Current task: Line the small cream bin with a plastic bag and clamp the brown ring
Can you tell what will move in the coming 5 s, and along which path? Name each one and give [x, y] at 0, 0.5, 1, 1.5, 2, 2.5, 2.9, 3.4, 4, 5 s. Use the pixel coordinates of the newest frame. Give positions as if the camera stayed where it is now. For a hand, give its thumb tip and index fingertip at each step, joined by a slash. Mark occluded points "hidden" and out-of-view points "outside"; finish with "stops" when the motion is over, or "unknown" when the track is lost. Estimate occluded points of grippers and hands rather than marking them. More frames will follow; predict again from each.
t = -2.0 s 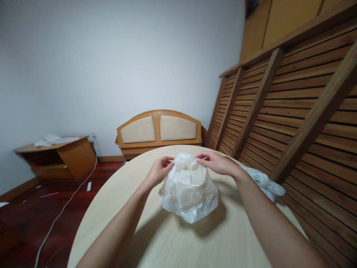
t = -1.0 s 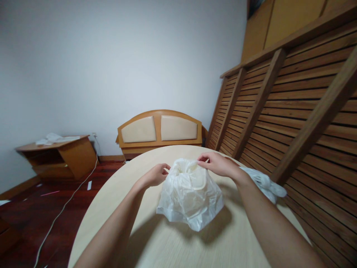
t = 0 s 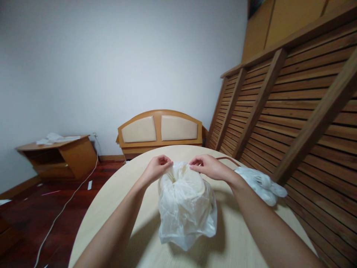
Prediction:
left hand: [175, 163]/[171, 165] [179, 167]/[175, 168] [179, 168]/[176, 168] [179, 168]/[177, 168] [174, 167]/[171, 165] [175, 165]/[171, 163] [172, 166]/[170, 165] [171, 168]/[168, 167] [170, 167]/[167, 169] [174, 165]/[172, 167]
right hand: [189, 167]/[189, 168] [190, 167]/[194, 172] [199, 173]/[205, 178] [187, 166]/[186, 167] [194, 164]/[196, 169] [190, 162]/[189, 164] [194, 164]/[198, 172] [192, 164]/[191, 166] [195, 163]/[193, 164] [192, 163]/[188, 164]

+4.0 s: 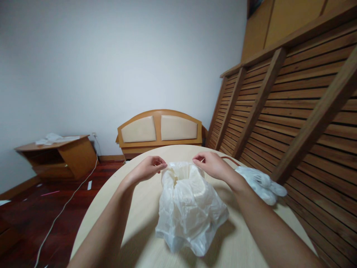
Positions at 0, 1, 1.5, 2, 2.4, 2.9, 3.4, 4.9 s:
white plastic bag: [190, 208] [190, 208] [190, 208] [189, 213] [190, 200] [190, 198] [191, 198] [187, 196]
left hand: [169, 167]/[166, 169] [173, 165]/[172, 167] [175, 162]/[173, 167] [175, 171]/[175, 173] [178, 165]/[175, 164] [174, 166]/[174, 166] [170, 165]/[171, 166] [164, 163]/[166, 162]
right hand: [194, 162]/[192, 164] [191, 162]/[188, 164] [192, 166]/[191, 170] [188, 169]/[185, 168] [188, 161]/[184, 159] [186, 160]/[181, 158] [190, 166]/[183, 158] [188, 168]/[189, 164]

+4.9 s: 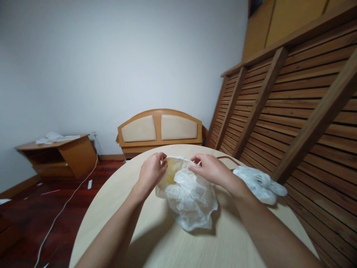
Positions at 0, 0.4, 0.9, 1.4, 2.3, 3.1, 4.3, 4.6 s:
white plastic bag: [189, 194] [189, 196] [189, 198] [190, 200] [191, 201] [185, 195] [182, 191] [179, 190]
left hand: [165, 162]/[167, 161] [167, 164]/[169, 158] [174, 166]/[175, 166] [174, 166]/[174, 167] [173, 166]/[174, 166] [177, 167]/[179, 157] [168, 163]/[176, 159] [166, 164]/[171, 160]
right hand: [189, 166]/[190, 162] [190, 165]/[189, 166] [189, 165]/[189, 171] [182, 166]/[181, 161] [186, 163]/[183, 163] [186, 167]/[180, 161] [181, 164]/[180, 158] [185, 171]/[180, 165]

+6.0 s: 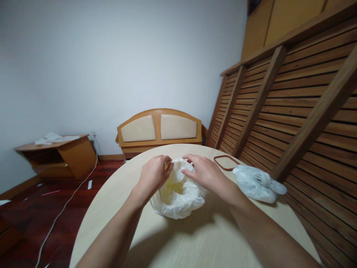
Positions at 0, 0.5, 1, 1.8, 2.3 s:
white plastic bag: [178, 192] [180, 197] [175, 194] [178, 199] [178, 200]
left hand: [171, 164]/[171, 164] [179, 172]/[182, 162] [170, 163]/[170, 163] [179, 168]/[179, 159] [172, 165]/[174, 163]
right hand: [184, 169]/[182, 158] [184, 164]/[184, 165] [190, 182]/[179, 168] [184, 167]/[183, 169] [185, 172]/[176, 164]

